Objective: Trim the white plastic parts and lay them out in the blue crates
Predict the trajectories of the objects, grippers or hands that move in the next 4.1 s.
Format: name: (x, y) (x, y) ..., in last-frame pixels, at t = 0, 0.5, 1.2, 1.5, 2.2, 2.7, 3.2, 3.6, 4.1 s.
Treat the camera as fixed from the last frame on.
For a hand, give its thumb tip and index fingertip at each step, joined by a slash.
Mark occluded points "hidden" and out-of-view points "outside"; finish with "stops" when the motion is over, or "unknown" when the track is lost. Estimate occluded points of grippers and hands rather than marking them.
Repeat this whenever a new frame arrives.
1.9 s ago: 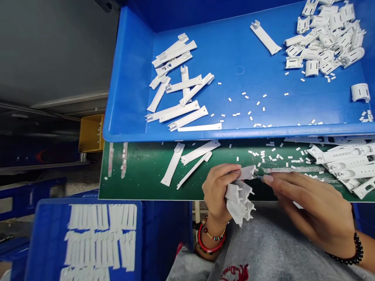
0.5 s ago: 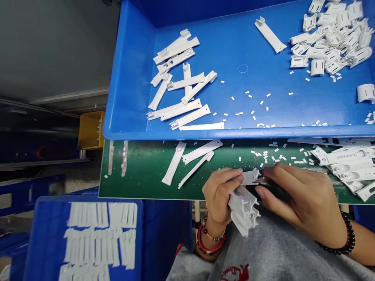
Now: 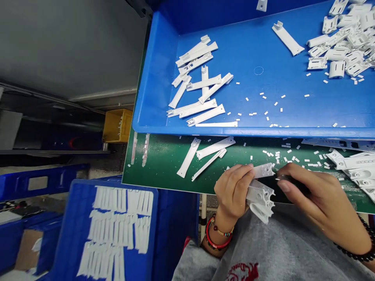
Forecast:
green-handled cutter: (282, 178) (300, 164) (296, 174) (292, 190) (325, 180) (350, 173) (372, 176) (349, 180) (322, 187)
bunch of white plastic strips: (260, 197) (210, 169) (256, 196) (260, 206) (186, 250) (123, 220) (224, 212) (212, 166) (259, 197)
white plastic strip: (189, 158) (182, 153) (174, 141) stops
white plastic strip: hidden hidden hidden hidden hidden (296, 164) (311, 163) (301, 167) (289, 188)
left hand: (255, 184)/(257, 174) (210, 163)/(207, 147) (266, 184)/(268, 162) (270, 192)/(269, 169) (213, 205)/(224, 201) (128, 203)/(144, 204) (230, 186)/(235, 177) (213, 157)/(216, 148) (296, 199)/(297, 191)
right hand: (279, 183)/(284, 190) (300, 173)/(287, 164) (276, 176)/(272, 174) (269, 196)/(267, 199) unknown

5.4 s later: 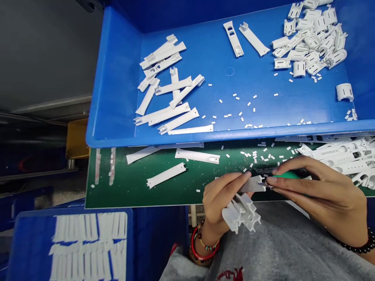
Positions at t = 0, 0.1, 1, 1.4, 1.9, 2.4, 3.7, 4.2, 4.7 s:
green-handled cutter: (285, 177) (285, 175) (283, 187) (276, 188) (276, 188) (287, 190) (283, 181) (294, 182) (289, 183)
bunch of white plastic strips: (241, 212) (239, 210) (241, 212) (242, 213) (244, 214) (211, 174) (234, 204) (238, 207) (236, 204)
white plastic strip: (253, 185) (252, 182) (255, 187) (256, 186) (257, 186) (213, 154) (193, 162) stops
left hand: (252, 190)/(253, 175) (251, 188)/(250, 174) (253, 189)/(255, 177) (252, 189)/(256, 175) (253, 190)/(255, 175) (209, 169)/(209, 157) (262, 192)/(266, 173) (262, 193)/(266, 175) (261, 191)/(264, 176)
right hand: (278, 188)/(267, 178) (279, 181)/(265, 175) (283, 191)/(273, 189) (264, 193)/(271, 192) (264, 194)/(274, 198) (278, 201)/(277, 194) (285, 190)/(266, 189) (287, 190)/(270, 190) unknown

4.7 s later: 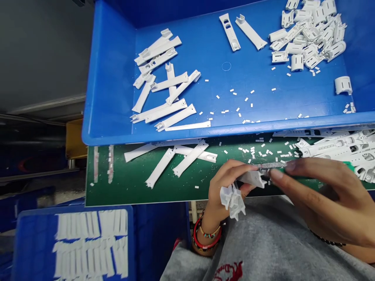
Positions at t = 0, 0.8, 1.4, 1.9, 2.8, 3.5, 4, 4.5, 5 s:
green-handled cutter: (285, 177) (277, 178) (273, 186) (280, 171) (285, 169) (287, 170) (276, 171) (274, 171) (286, 158)
bunch of white plastic strips: (233, 199) (234, 199) (243, 203) (188, 180) (234, 191) (240, 189) (242, 186) stops
left hand: (257, 185)/(260, 171) (256, 184)/(258, 168) (260, 188)/(261, 167) (195, 166)/(183, 144) (255, 182)/(260, 175) (254, 181)/(253, 173) (253, 183)/(253, 162) (249, 181)/(253, 162) (249, 183)/(253, 164)

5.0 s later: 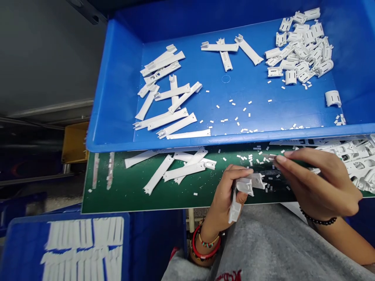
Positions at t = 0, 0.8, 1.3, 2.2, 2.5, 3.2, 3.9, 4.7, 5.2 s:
green-handled cutter: (281, 166) (282, 173) (275, 185) (265, 174) (267, 169) (262, 182) (272, 174) (263, 177) (256, 183)
bunch of white plastic strips: (241, 194) (241, 192) (243, 192) (218, 193) (224, 180) (238, 199) (228, 195) (224, 181) (230, 187)
left hand: (247, 190)/(251, 172) (247, 191)/(250, 173) (249, 194)/(252, 171) (210, 176)/(221, 162) (219, 176)/(222, 164) (245, 188)/(253, 167) (237, 191)/(247, 170) (251, 180)/(235, 173) (244, 173)/(242, 167)
right hand: (282, 169)/(279, 164) (284, 171)/(274, 168) (259, 185)/(267, 189) (266, 184)/(256, 173) (266, 179)/(254, 166) (277, 193)/(258, 189) (280, 179)/(268, 169) (271, 184)/(257, 178) (265, 189)/(251, 184)

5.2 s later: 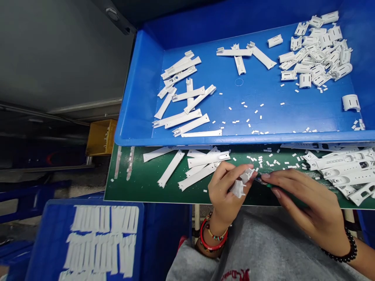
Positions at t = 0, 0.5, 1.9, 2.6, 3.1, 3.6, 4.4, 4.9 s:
green-handled cutter: (267, 183) (264, 180) (272, 184) (272, 183) (274, 185) (293, 235) (277, 166) (275, 175)
bunch of white plastic strips: (240, 185) (243, 193) (248, 194) (250, 194) (251, 195) (235, 176) (251, 221) (238, 179)
left hand: (254, 172)/(253, 166) (253, 177)/(254, 170) (256, 180)/(257, 170) (257, 180)/(259, 170) (257, 182)/(260, 170) (247, 167)/(250, 164) (251, 191)/(253, 184) (236, 187)/(240, 164)
right hand: (276, 189)/(262, 183) (278, 190)/(259, 179) (260, 185)/(273, 190) (262, 184)/(276, 191) (262, 186)/(274, 192) (271, 235)/(295, 232) (276, 175)/(265, 159) (275, 185)/(263, 164)

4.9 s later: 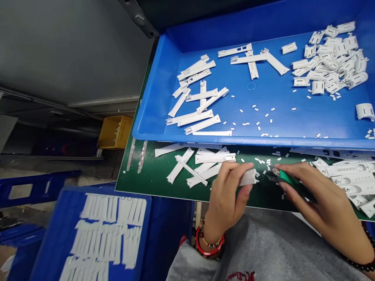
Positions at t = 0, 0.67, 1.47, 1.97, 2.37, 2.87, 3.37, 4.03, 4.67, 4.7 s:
green-handled cutter: (285, 176) (280, 178) (282, 177) (287, 180) (280, 196) (276, 161) (293, 177) stops
bunch of white plastic strips: (248, 177) (262, 172) (259, 177) (261, 176) (263, 175) (194, 212) (185, 166) (210, 159) (185, 167) (181, 164)
left hand: (246, 185)/(251, 163) (265, 181)/(271, 165) (265, 184)/(268, 174) (269, 182)/(269, 171) (269, 181)/(267, 171) (206, 187)/(201, 188) (186, 169)/(185, 158) (213, 170)/(210, 152) (179, 166)/(185, 160) (172, 166)/(179, 158)
right hand: (284, 187)/(273, 165) (286, 187)/(271, 166) (289, 182)/(277, 164) (285, 182)/(283, 186) (269, 194)/(282, 203) (270, 177)/(273, 153) (227, 191)/(221, 169) (232, 189)/(226, 167) (242, 189)/(238, 166) (242, 189)/(237, 166)

